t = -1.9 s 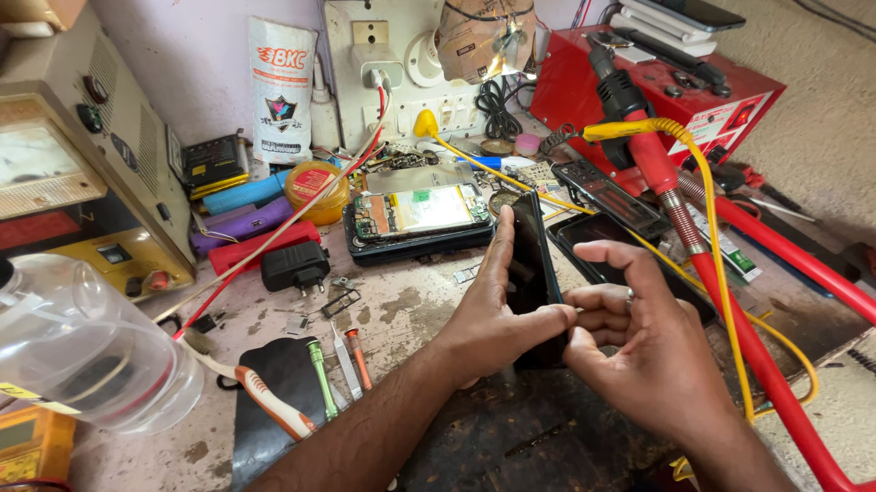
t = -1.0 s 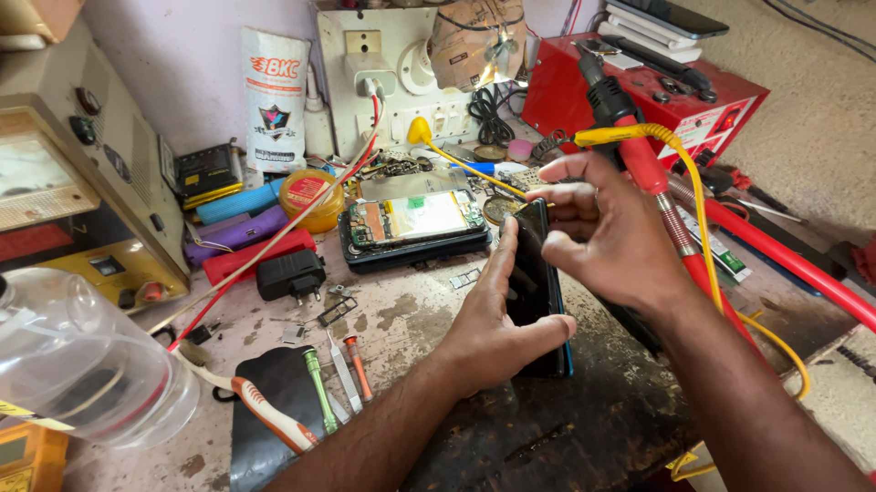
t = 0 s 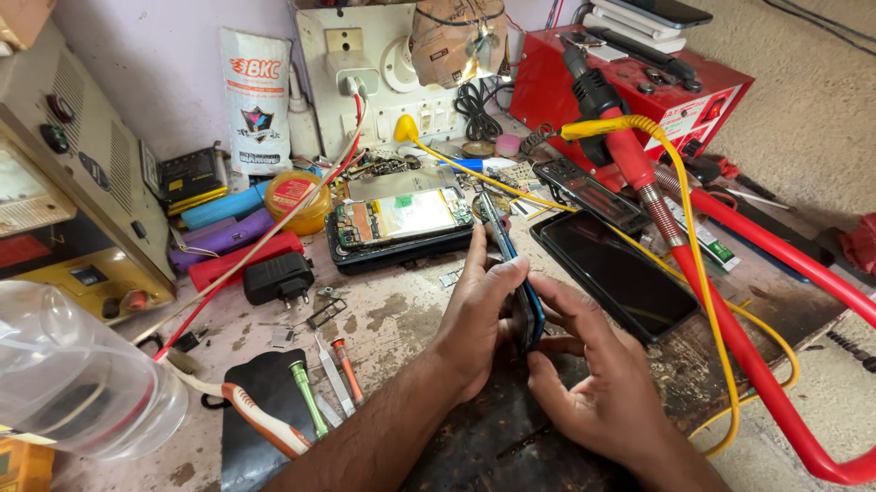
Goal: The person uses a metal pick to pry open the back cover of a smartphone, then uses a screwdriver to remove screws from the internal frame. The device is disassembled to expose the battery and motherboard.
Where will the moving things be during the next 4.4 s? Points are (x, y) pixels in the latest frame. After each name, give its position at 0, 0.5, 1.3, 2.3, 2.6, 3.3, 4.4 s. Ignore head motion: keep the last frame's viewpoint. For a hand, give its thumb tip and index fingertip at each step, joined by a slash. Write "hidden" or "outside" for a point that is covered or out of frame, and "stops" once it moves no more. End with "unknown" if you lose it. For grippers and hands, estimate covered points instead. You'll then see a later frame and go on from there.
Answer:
smartphone body with battery: (509, 269) (510, 280) (515, 277) (523, 275) stops
blue phone back cover: (520, 269) (520, 280) (523, 277) (532, 272) (539, 274) (544, 270) (534, 265)
left hand: (516, 259)/(479, 228) (514, 259)/(495, 224) (516, 262)/(500, 229) (534, 272)/(505, 230) (539, 271)/(512, 229) (548, 271)/(515, 224) (532, 265)/(500, 224)
right hand: (531, 357)/(541, 274) (542, 372)/(536, 281) (537, 372)/(527, 295) (550, 365)/(540, 303) (553, 366)/(548, 304) (563, 359)/(562, 302) (559, 350)/(559, 286)

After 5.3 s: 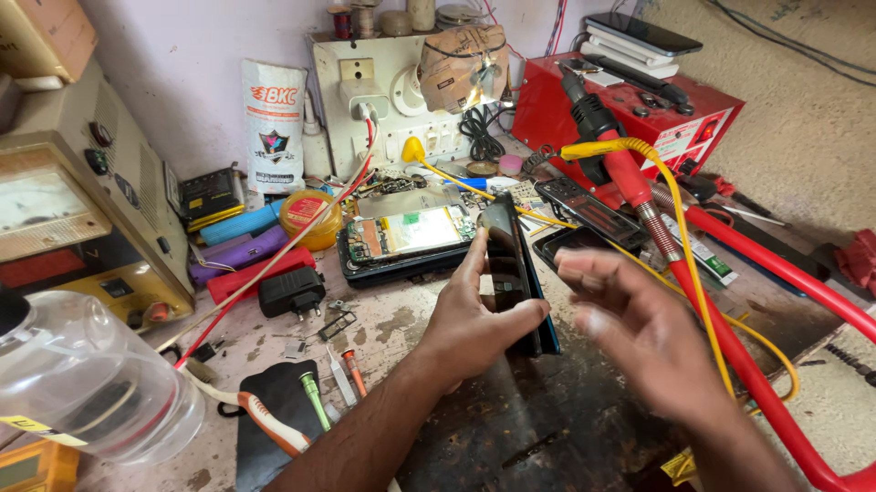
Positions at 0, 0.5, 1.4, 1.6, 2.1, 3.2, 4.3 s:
smartphone body with battery: (513, 273) (536, 272) (561, 272) (563, 273) (508, 269) (528, 252) (514, 294)
blue phone back cover: (534, 273) (560, 283) (582, 295) (582, 295) (530, 272) (532, 255) (505, 300)
left hand: (540, 309)/(480, 234) (553, 331)/(504, 221) (542, 347)/(534, 224) (542, 347)/(534, 224) (502, 263)/(536, 238) (547, 316)/(512, 235) (497, 270)/(498, 190)
right hand: (578, 317)/(567, 263) (581, 234)/(570, 189) (625, 246)/(618, 233) (625, 243)/(616, 240) (568, 271)/(549, 257) (535, 339)/(532, 281) (510, 386)/(530, 285)

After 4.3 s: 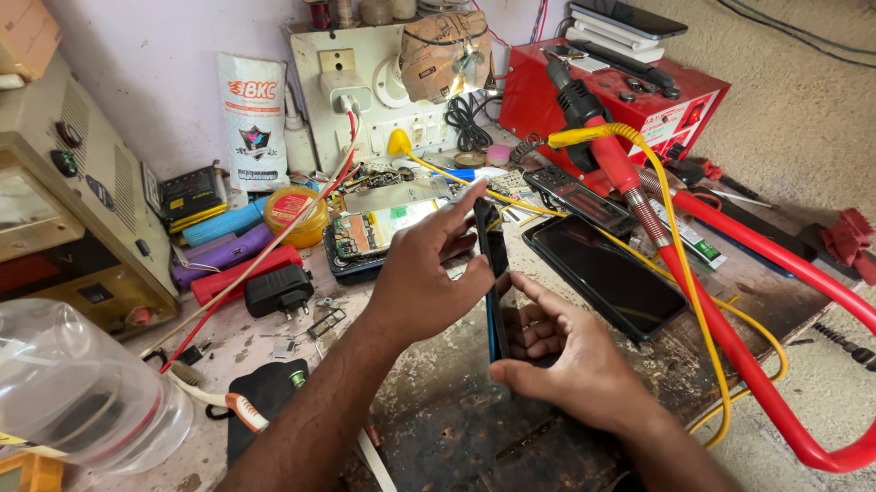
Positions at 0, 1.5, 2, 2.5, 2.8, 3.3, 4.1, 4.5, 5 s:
smartphone body with battery: (498, 284) (500, 297) (504, 286) (515, 275) (536, 265) (634, 236) (578, 247) (480, 219) (436, 185)
blue phone back cover: (490, 291) (474, 303) (491, 294) (470, 284) (451, 278) (470, 298) (441, 309) stops
thin metal pick: (542, 337) (542, 337) (542, 337) (542, 337) (542, 337) (542, 337) (542, 337) (542, 337) (502, 297)
left hand: (481, 261)/(480, 180) (447, 216)/(456, 203) (506, 261)/(466, 180) (483, 258)/(463, 196) (433, 242)/(453, 229) (447, 269)/(432, 223) (486, 227)/(493, 219) (461, 223)/(467, 210) (397, 184)/(420, 187)
right hand: (497, 376)/(515, 276) (492, 386)/(514, 275) (513, 358)/(522, 274) (559, 322)/(520, 287) (589, 297)/(539, 288) (683, 303)/(619, 261) (651, 297)/(570, 268) (554, 304)/(549, 298) (495, 298)/(503, 295)

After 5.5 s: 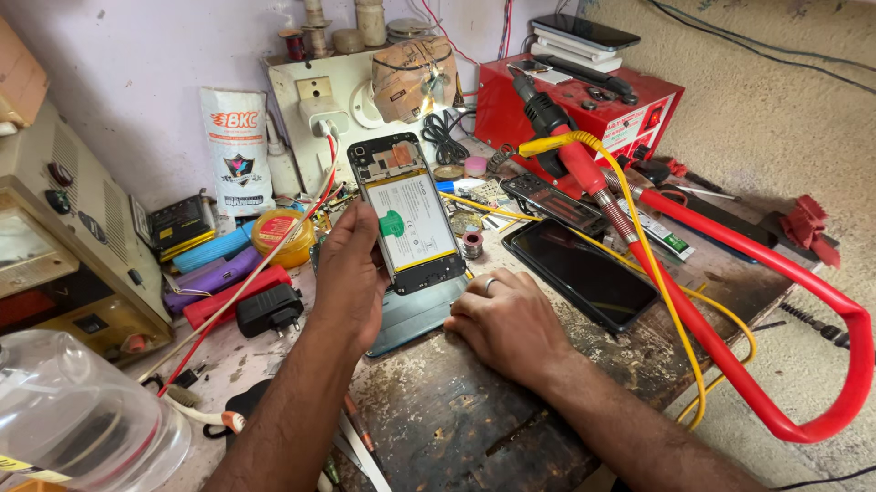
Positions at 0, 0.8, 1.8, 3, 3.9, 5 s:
smartphone body with battery: (407, 213) (458, 279) (460, 316) (462, 366) (478, 380) (482, 359)
green screwdriver: (285, 399) (285, 399) (285, 399) (285, 399) (308, 373) (338, 332)
white and orange toothbrush: (230, 421) (230, 421) (230, 421) (235, 467) (176, 454) (176, 454)
left hand: (365, 211)/(388, 204) (425, 273)/(445, 257) (437, 295)/(437, 276) (293, 428)/(242, 414) (336, 331)/(327, 279) (355, 293)/(357, 252)
right hand: (445, 328)/(459, 317) (506, 268)/(477, 270) (480, 392)/(494, 289) (490, 397)/(488, 323) (506, 421)/(496, 363) (514, 395)/(508, 352)

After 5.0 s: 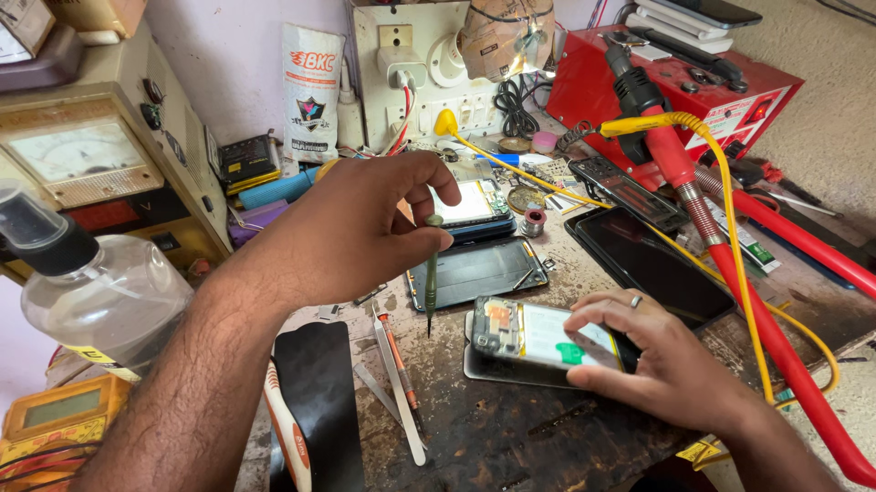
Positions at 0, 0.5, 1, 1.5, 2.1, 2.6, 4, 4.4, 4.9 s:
smartphone body with battery: (550, 336) (545, 354) stops
green screwdriver: (431, 277) (482, 276) (550, 260) (519, 263) (518, 265) (515, 269) (514, 272) (539, 259) (523, 267)
left hand: (444, 244)/(450, 204) (499, 254)/(494, 228) (511, 273)/(497, 262) (505, 402)/(479, 302) (507, 404)/(482, 305) (506, 407)/(485, 316) (496, 341)/(489, 307) (496, 343)/(482, 304) (498, 343)/(483, 302)
right hand: (576, 379)/(574, 335) (560, 402)/(553, 326) (544, 276)/(582, 195) (517, 287)/(531, 220) (504, 295)/(526, 223) (494, 304)/(521, 232) (505, 298)/(521, 232) (533, 273)/(556, 217) (518, 284)/(536, 224)

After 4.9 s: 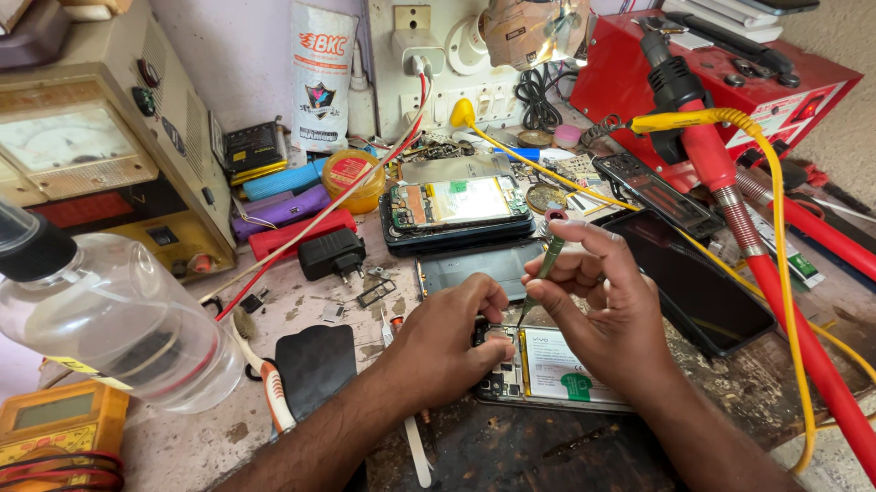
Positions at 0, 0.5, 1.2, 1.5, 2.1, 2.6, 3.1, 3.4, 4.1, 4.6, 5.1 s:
green screwdriver: (542, 273) (539, 280) (539, 278) (542, 274) (580, 244) (552, 270) (541, 275) (529, 282) (541, 279) (540, 277) (575, 251)
left hand: (511, 353)/(496, 308) (511, 354)/(500, 313) (507, 347)/(503, 324) (506, 346)/(508, 324) (501, 299)/(494, 299) (485, 298)/(491, 293) (498, 342)/(491, 329) (501, 341)/(501, 327) (493, 340)/(506, 326) (497, 338)/(508, 326) (508, 307)/(499, 306)
right hand: (535, 291)/(557, 227) (526, 300)/(543, 231) (526, 304)/(554, 231) (530, 306)/(554, 229) (555, 273)/(611, 205) (539, 292)/(579, 214) (532, 299)/(556, 227) (531, 309)/(542, 237) (543, 296)/(562, 232) (533, 302)/(557, 231) (558, 272)/(610, 208)

